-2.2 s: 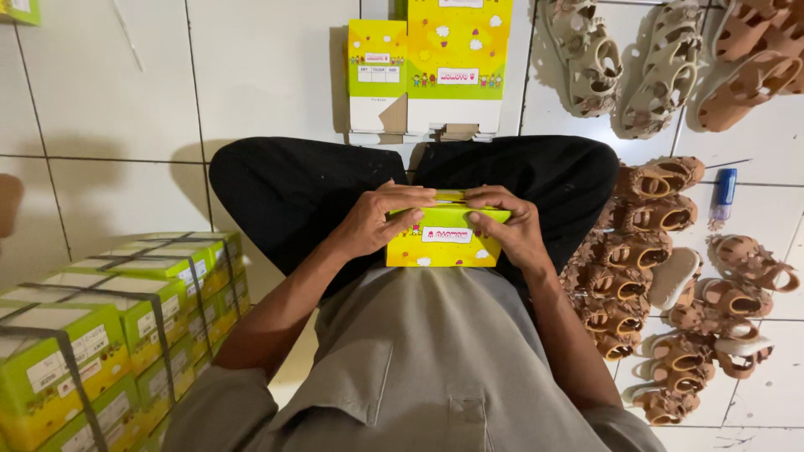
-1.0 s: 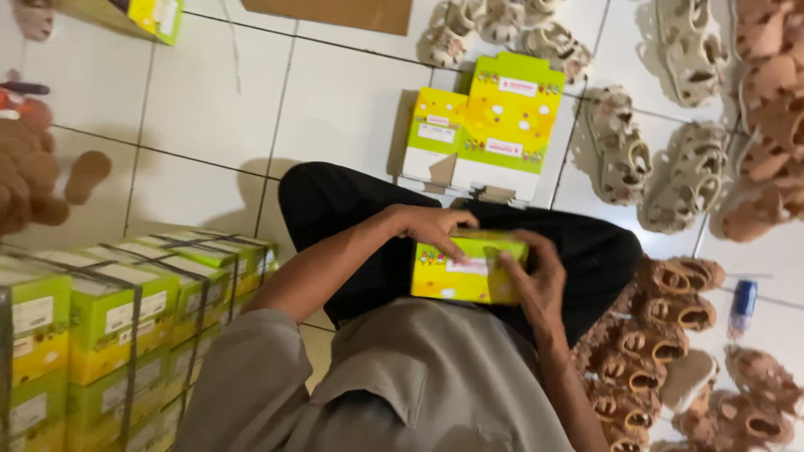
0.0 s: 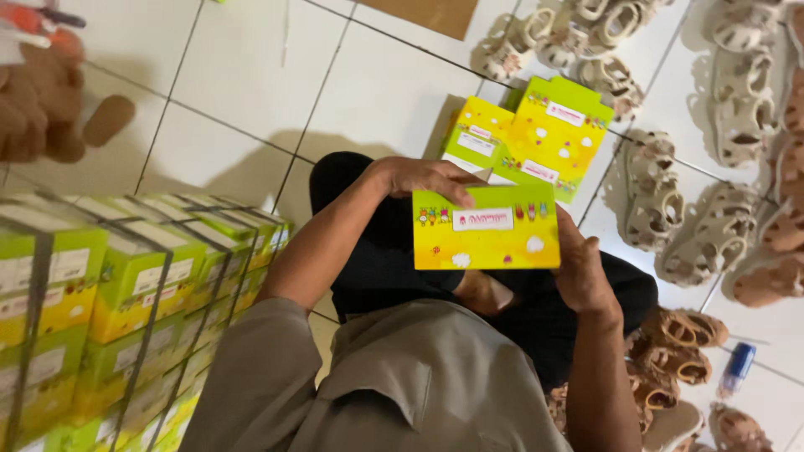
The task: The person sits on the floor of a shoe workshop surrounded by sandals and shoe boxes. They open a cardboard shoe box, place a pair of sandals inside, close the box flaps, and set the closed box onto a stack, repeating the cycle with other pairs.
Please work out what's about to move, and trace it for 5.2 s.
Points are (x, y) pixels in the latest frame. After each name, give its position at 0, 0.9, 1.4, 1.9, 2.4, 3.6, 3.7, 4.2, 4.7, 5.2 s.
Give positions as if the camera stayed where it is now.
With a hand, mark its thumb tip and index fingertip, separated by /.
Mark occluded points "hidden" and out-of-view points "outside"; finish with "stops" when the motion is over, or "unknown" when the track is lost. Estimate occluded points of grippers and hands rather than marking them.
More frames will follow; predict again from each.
yellow-green shoe box: (486, 226) (282, 63) (259, 81) stops
yellow-green shoe box: (534, 141) (534, 141) (534, 141) (534, 141) (538, 148) (535, 173) (536, 174) (536, 172) (533, 181) (534, 178)
left hand: (470, 206)/(493, 198) (266, 61)/(273, 53) (315, 106)/(283, 58) (456, 179)/(438, 163) (513, 152)/(490, 94) (500, 169)/(503, 135) (494, 137)/(499, 116) (516, 172)/(513, 114) (521, 174)/(509, 121) (533, 163)/(515, 100)
right hand: (586, 238)/(543, 199) (514, 203)/(524, 184) (544, 235)/(557, 222) (543, 213)/(558, 209) (543, 208)/(556, 177) (548, 172)/(537, 127) (547, 169)/(537, 126) (568, 162)/(574, 119) (543, 181)/(588, 162) (557, 211)/(591, 168)

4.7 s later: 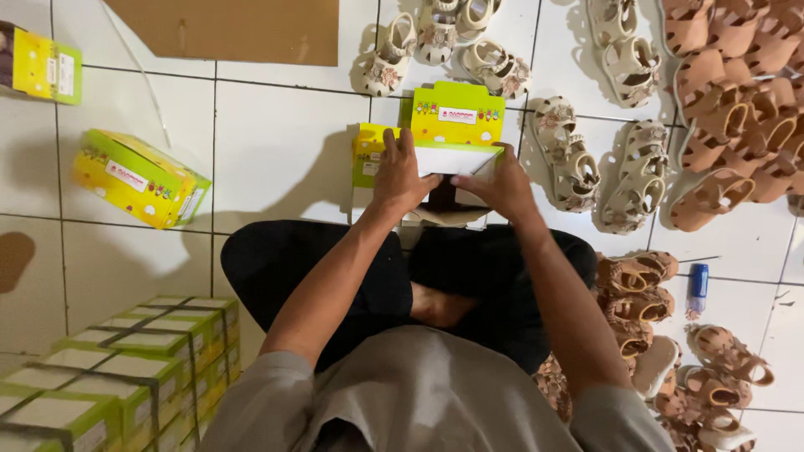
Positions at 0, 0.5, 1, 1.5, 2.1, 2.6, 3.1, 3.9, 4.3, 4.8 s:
yellow-green shoe box: (450, 180) (447, 180) (447, 180) (447, 177) (449, 177) (463, 214) (443, 220) (433, 155) (440, 153) (440, 153)
left hand: (436, 178)/(405, 130) (440, 167)/(402, 109) (430, 186)/(401, 132) (431, 177)/(398, 126) (438, 226)/(447, 145) (440, 228)/(433, 185) (424, 236)/(417, 194) (396, 213)/(396, 170) (397, 211)/(384, 175) (345, 188)/(336, 171)
right hand: (457, 179)/(495, 144) (474, 210)/(497, 153) (458, 183)/(477, 161) (469, 178)/(483, 166) (487, 180)/(484, 172) (498, 217)/(455, 203) (434, 250)/(430, 228) (474, 200)/(471, 187) (528, 64)/(538, 51) outside

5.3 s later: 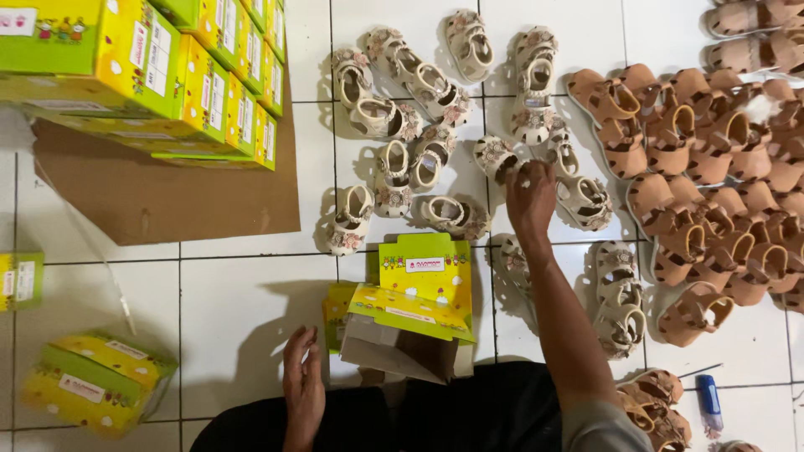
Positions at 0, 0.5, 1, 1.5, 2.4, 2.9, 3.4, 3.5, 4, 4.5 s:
cream flowered sandal: (505, 164) (487, 169) (491, 169) (495, 169) (479, 382) (463, 429) (478, 443) (476, 441) (466, 423) (395, 302)
cream flowered sandal: (469, 44) (469, 44) (454, 95) (334, 265) (355, 440) outside outside outside outside (371, 408)
left hand: (312, 349)/(311, 332) (298, 338)/(294, 322) (274, 271)/(292, 246) (275, 252)/(345, 214) (290, 395)/(377, 359) (317, 415)/(379, 393) (322, 436)/(382, 415) (323, 436)/(383, 415) (347, 433)/(400, 407) (388, 395)/(380, 335)
right hand: (513, 172)/(520, 178) (470, 92)/(491, 44) (474, 124)/(474, 127) (505, 162)/(518, 159) (512, 406)/(513, 399) outside/(513, 451) outside outside outside/(465, 411) (409, 321)/(411, 288)

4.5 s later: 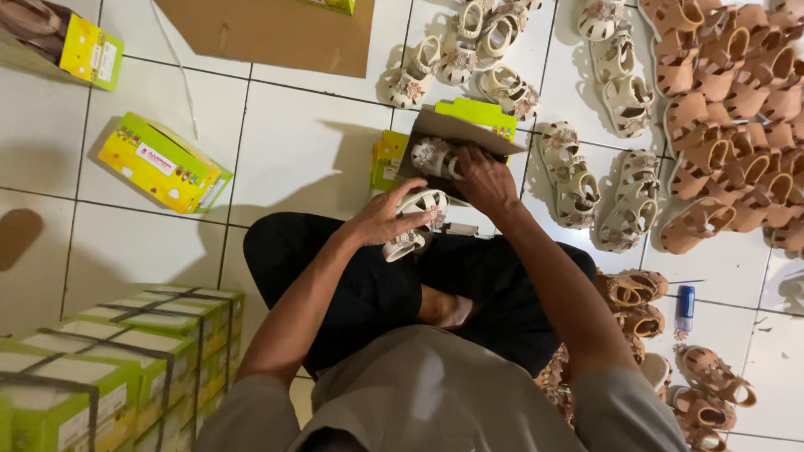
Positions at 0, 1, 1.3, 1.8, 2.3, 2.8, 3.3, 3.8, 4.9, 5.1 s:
yellow-green shoe box: (459, 153) (459, 153) (459, 153) (455, 154) (455, 152) (456, 149) (458, 152) (459, 152) (472, 169) (455, 194)
cream flowered sandal: (442, 159) (437, 205) stops
cream flowered sandal: (416, 223) (429, 247) (440, 244) (533, 277) (537, 270) (460, 160) (444, 158) (439, 159) (457, 160) (457, 160)
left hand: (429, 221)/(425, 182) (415, 232)/(437, 232) (436, 241)/(455, 237) (484, 211)/(472, 202) (496, 211)/(484, 187) (434, 183)/(392, 150) (436, 186)/(393, 157) (437, 188)/(393, 156) (428, 159)/(434, 146) (441, 164)/(453, 157)
right hand: (450, 181)/(460, 149) (451, 262)/(449, 236) (464, 258)/(463, 215) (544, 297)/(549, 267) (524, 299)/(560, 265) (485, 183)/(483, 162) (461, 178)/(466, 150) (450, 182)/(451, 157) (483, 222)/(480, 225) (553, 181)/(560, 167)

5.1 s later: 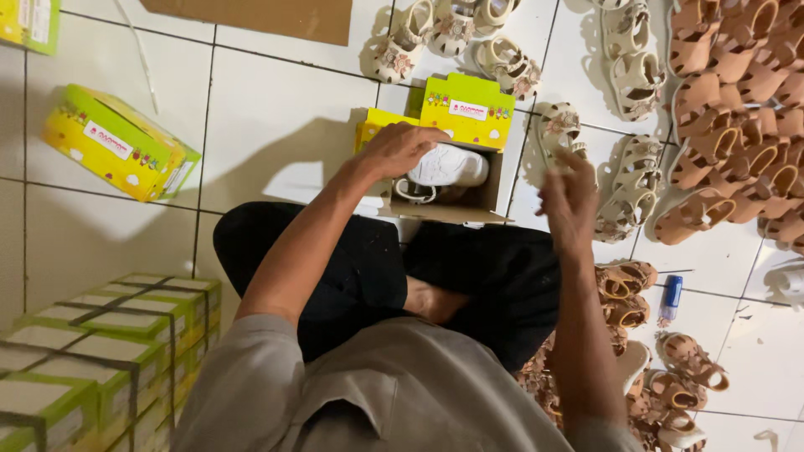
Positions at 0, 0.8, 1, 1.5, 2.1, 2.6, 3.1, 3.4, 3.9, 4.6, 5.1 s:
left hand: (431, 145)/(444, 136) (417, 169)/(417, 146) (415, 164)/(425, 137) (400, 176)/(409, 145) (394, 195)/(387, 190) (391, 195)/(390, 190) (404, 180)/(420, 139) (402, 184)/(423, 155) (415, 158)/(419, 146) (420, 168)/(428, 147) (425, 171)/(430, 165)
right hand: (551, 171)/(559, 154) (474, 174)/(473, 153) (472, 170)/(472, 149) (470, 170)/(492, 137) (451, 188)/(469, 143) (450, 181)/(468, 141) (482, 184)/(488, 149) (483, 166)/(477, 151) (491, 215)/(490, 188) (460, 174)/(467, 155) (462, 173)/(462, 171)

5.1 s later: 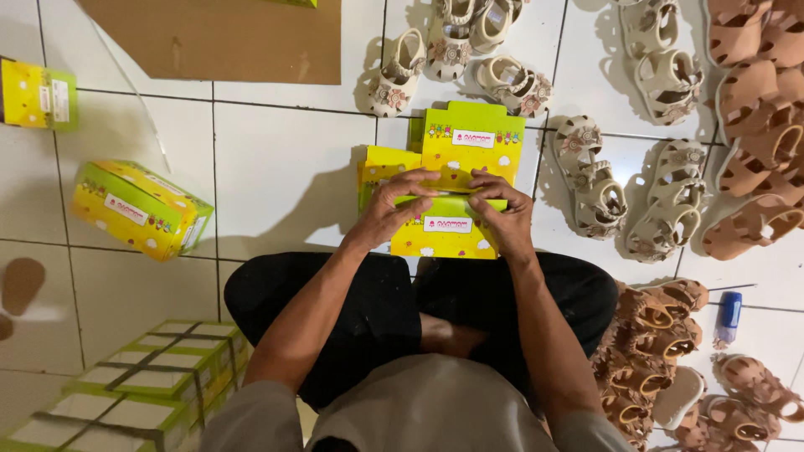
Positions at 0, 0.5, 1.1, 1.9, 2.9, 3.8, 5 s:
yellow-green shoe box: (446, 223) (444, 221) (439, 227) (445, 208) (385, 163) (260, 146) (156, 167)
left hand: (431, 206)/(436, 198) (428, 193)/(433, 188) (440, 241)/(429, 189) (425, 192)/(443, 192) (353, 195)/(361, 159) (200, 159)/(201, 130) (392, 215)/(377, 196)
right hand: (472, 201)/(472, 199) (471, 196)/(471, 190) (474, 206)/(482, 207) (482, 212)/(452, 204) (455, 195)/(436, 170) (496, 209)/(471, 209) (493, 216)/(502, 212)

